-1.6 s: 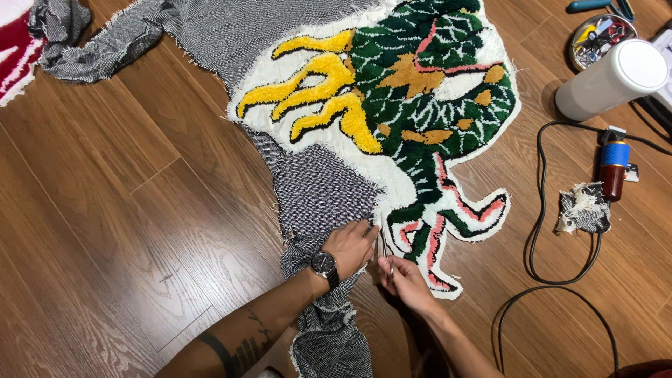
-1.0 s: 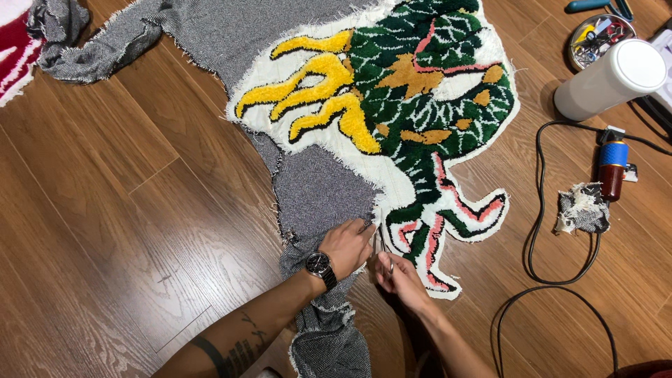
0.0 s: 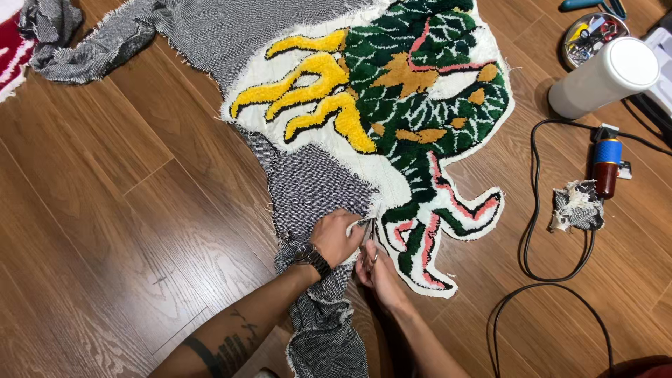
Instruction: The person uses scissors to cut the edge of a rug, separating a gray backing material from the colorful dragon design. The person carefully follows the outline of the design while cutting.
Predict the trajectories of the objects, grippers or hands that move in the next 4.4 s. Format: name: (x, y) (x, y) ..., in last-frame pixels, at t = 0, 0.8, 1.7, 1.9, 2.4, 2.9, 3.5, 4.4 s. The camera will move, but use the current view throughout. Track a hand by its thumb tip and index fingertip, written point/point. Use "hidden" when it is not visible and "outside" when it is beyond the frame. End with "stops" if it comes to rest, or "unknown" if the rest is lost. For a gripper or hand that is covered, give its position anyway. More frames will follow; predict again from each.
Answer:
metal scissors: (371, 237) (363, 229) (359, 221) (361, 220) (358, 219) (358, 247) (416, 200) (447, 224)
colorful tufted dragon rug: (388, 106) (388, 106) (388, 106) (388, 106) (388, 106) (388, 106) (394, 104) (380, 131)
left hand: (358, 227)/(363, 219) (347, 231)/(354, 223) (342, 228)/(351, 222) (342, 228)/(352, 222) (340, 227)/(349, 220) (353, 177)/(346, 166) (383, 164)/(377, 117) (396, 206)/(383, 175)
right hand: (369, 243)/(358, 261) (360, 234)/(352, 253) (355, 225)/(342, 238) (361, 223)/(343, 235) (355, 215)/(343, 234) (344, 259)/(333, 270) (395, 209)/(411, 210) (429, 232)/(435, 229)

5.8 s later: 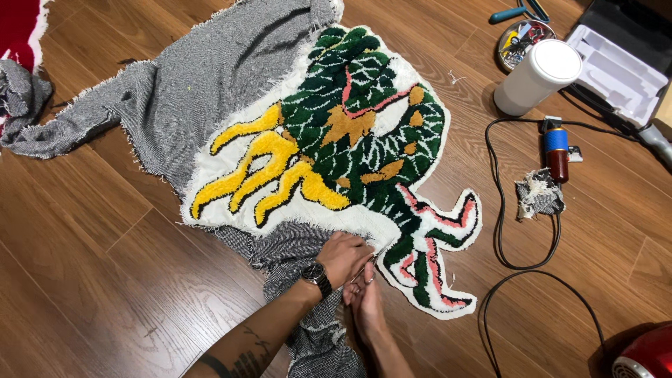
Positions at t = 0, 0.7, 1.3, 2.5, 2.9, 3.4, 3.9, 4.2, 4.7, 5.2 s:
metal scissors: (369, 265) (367, 263) (365, 262) (368, 263) (374, 260) (383, 259) (387, 261) (401, 254) (405, 249) (405, 250)
left hand: (370, 260)/(374, 252) (363, 263)/(372, 251) (363, 261)/(371, 248) (364, 256)/(369, 247) (364, 253)/(368, 246) (364, 254)/(368, 247) (365, 254)/(368, 245) (369, 250)/(366, 241) (388, 244)/(383, 237) (387, 244)/(381, 241)
right hand: (371, 266)/(347, 298) (362, 263)/(345, 275) (368, 257)/(346, 272) (367, 260)/(349, 271) (367, 264)/(355, 277) (377, 263)/(368, 279) (379, 271)/(378, 288) (406, 264)/(395, 288) (415, 259)/(406, 269) (410, 259)/(404, 277)

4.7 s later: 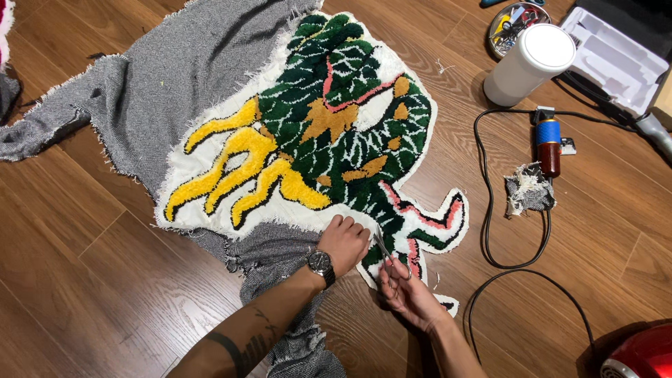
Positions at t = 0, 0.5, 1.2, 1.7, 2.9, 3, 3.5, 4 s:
metal scissors: (384, 249) (383, 250) (384, 251) (386, 246) (391, 234) (390, 234) (396, 230) (443, 225)
left hand: (368, 243)/(363, 236) (368, 243)/(362, 240) (364, 244)/(360, 240) (365, 238)/(363, 240) (369, 238)/(362, 240) (369, 239)/(362, 241) (364, 238)/(361, 236) (353, 237)/(355, 230)
right hand: (393, 259)/(385, 269) (388, 259)/(382, 278) (388, 267)/(387, 285) (390, 252)/(398, 272) (394, 238)/(407, 253) (394, 239)/(407, 252) (411, 232)/(426, 252) (454, 232)/(466, 256)

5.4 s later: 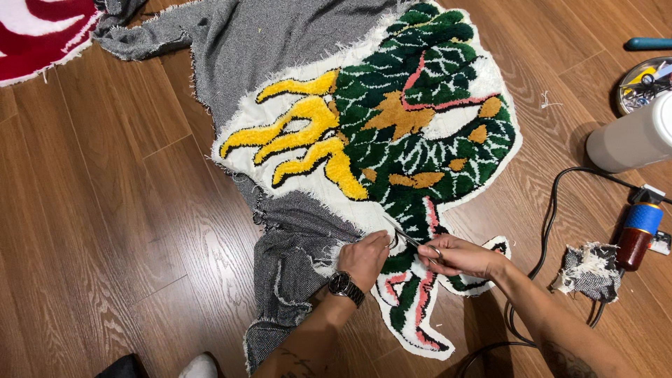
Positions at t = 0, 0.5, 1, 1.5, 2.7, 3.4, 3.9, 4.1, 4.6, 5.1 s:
metal scissors: (413, 243) (412, 243) (411, 241) (409, 238) (407, 228) (403, 224) (401, 220) stops
left hand: (386, 248)/(390, 242) (389, 249)/(392, 240) (389, 250)/(391, 242) (388, 251)/(390, 243) (391, 253)/(392, 244) (394, 252)/(395, 245) (393, 254)/(394, 242) (392, 253)/(393, 243) (378, 230)/(372, 219) (369, 233)/(373, 222)
right hand: (417, 246)/(426, 266) (417, 249)/(425, 267) (415, 242)/(425, 264) (412, 240)/(423, 262) (411, 233)/(426, 244) (407, 232)/(423, 241) (407, 225)/(425, 236) (407, 227)/(428, 232) (415, 225)/(434, 239) (413, 223)/(431, 238)

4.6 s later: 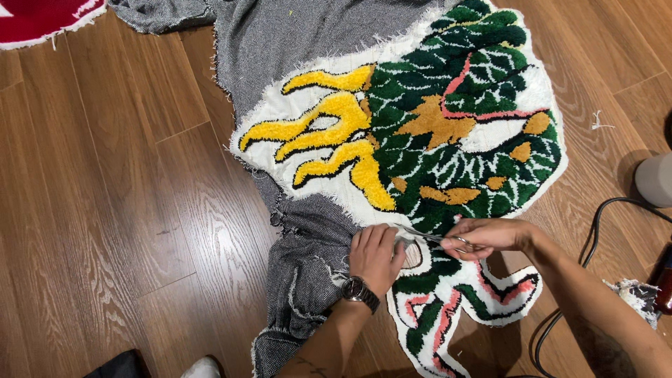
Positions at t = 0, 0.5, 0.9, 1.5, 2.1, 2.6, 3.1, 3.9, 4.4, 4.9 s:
metal scissors: (433, 238) (432, 235) (426, 230) (426, 231) (417, 225) (410, 220) (405, 219) (402, 224) (401, 234) (414, 245)
left hand: (401, 244)/(396, 232) (391, 245)/(396, 234) (385, 243)/(391, 233) (385, 243)/(391, 234) (386, 243)/(392, 235) (388, 244)/(393, 236) (387, 244)/(393, 235) (386, 244)/(393, 235) (368, 252)/(372, 233) (356, 255)/(358, 230)
right hand: (443, 243)/(461, 260) (441, 241)/(458, 259) (429, 237)/(444, 253) (433, 242)/(448, 248) (429, 236)/(442, 242) (419, 227)/(434, 240) (412, 227)/(429, 240) (405, 233)/(423, 242) (403, 241)/(420, 258) (428, 254)/(438, 279)

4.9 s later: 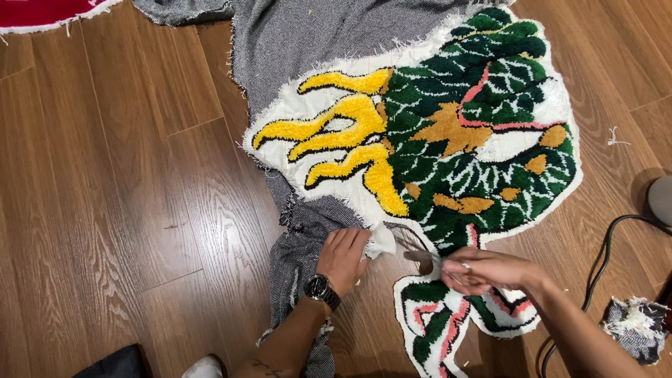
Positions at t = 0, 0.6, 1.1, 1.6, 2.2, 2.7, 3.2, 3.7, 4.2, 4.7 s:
metal scissors: (428, 253) (430, 250) (440, 203) (416, 203) (420, 213) (427, 237) (400, 247) (397, 242) stops
left hand: (366, 260)/(371, 235) (365, 240)/(352, 220) (388, 236)/(396, 228) (377, 235)/(376, 222) (376, 227)/(376, 221) (374, 232)/(373, 225) (380, 235)/(378, 225) (365, 245)/(379, 224) stops
right hand: (443, 263)/(451, 288) (445, 267)/(454, 281) (430, 231)/(446, 225) (416, 234)/(433, 220) (423, 240)/(437, 221) (433, 266)/(434, 271) (409, 260)/(412, 282) (398, 249)/(404, 266) (397, 255)/(412, 270) (394, 251)/(406, 266)

